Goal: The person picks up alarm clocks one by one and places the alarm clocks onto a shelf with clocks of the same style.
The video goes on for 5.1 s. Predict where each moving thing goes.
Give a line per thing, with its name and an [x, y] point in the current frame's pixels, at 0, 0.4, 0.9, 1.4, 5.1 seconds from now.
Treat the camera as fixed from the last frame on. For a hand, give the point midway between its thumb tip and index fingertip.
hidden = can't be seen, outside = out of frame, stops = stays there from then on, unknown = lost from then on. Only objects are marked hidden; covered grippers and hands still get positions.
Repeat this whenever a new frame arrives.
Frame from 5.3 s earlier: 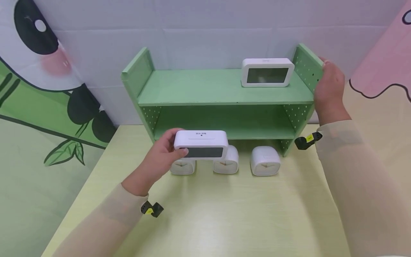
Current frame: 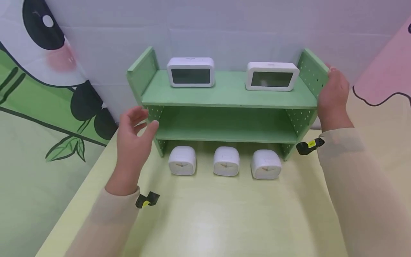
white rounded analog alarm clock: [182, 161] [182, 161] [182, 161] [182, 161] [177, 148]

